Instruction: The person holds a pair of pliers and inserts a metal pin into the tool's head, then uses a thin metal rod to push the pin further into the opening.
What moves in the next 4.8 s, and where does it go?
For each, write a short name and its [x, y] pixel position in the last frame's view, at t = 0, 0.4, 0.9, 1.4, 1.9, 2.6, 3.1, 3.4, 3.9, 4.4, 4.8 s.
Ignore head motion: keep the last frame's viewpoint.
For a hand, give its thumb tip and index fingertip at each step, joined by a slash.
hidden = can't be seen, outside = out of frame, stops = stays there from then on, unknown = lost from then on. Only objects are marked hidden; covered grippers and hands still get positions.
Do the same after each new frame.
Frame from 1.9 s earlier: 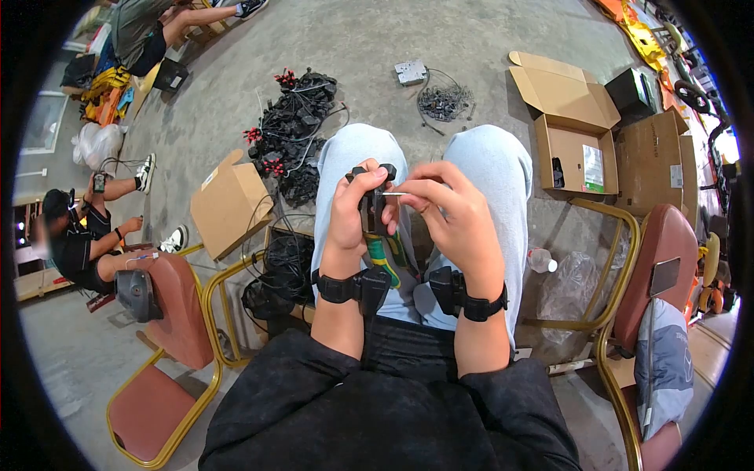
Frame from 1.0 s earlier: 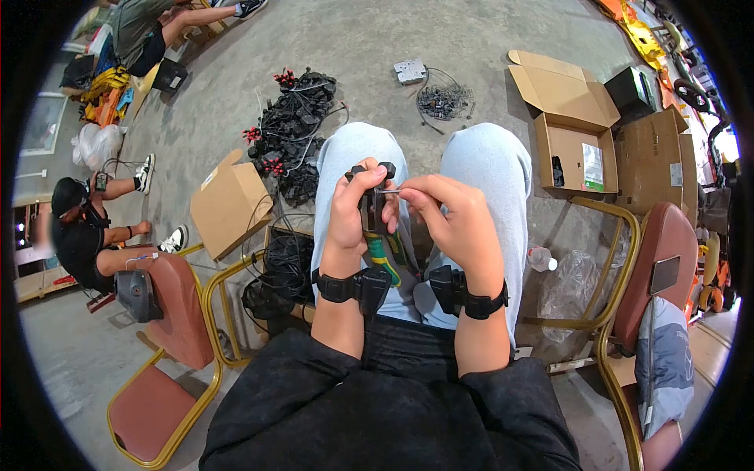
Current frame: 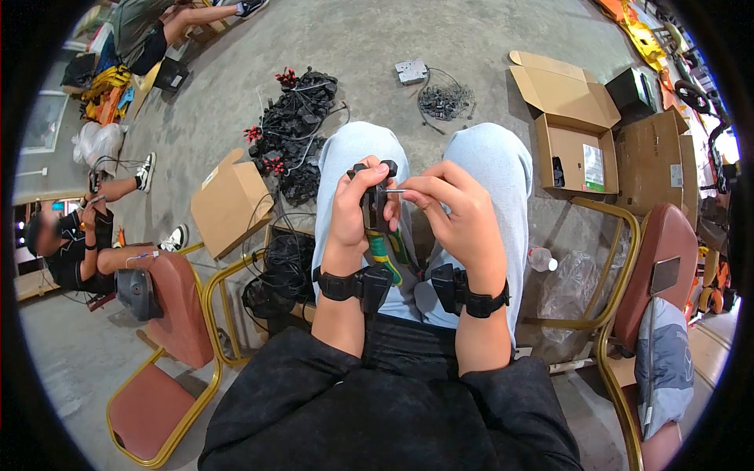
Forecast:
black plier-like tool head: [375, 200] [375, 199] [376, 200] [376, 201] [375, 201] [374, 203] [369, 212] stops
thin metal rod (hex key): [398, 191] [401, 191] [402, 192] [399, 192] [399, 191] [398, 193] [393, 199] stops
left hand: [379, 165]/[380, 185] [379, 165]/[381, 186] [381, 165]/[382, 186] [381, 166]/[382, 186] [380, 166]/[381, 187] [380, 168]/[381, 187] [373, 173]/[374, 191] stops
right hand: [412, 195]/[408, 187] [413, 198]/[409, 187] [416, 199]/[409, 186] [418, 195]/[412, 191] [410, 193]/[406, 183] [413, 193]/[409, 188] [409, 202]/[402, 203] [404, 202]/[400, 196] [407, 202]/[404, 206] [403, 207]/[400, 200] [408, 201]/[406, 203]

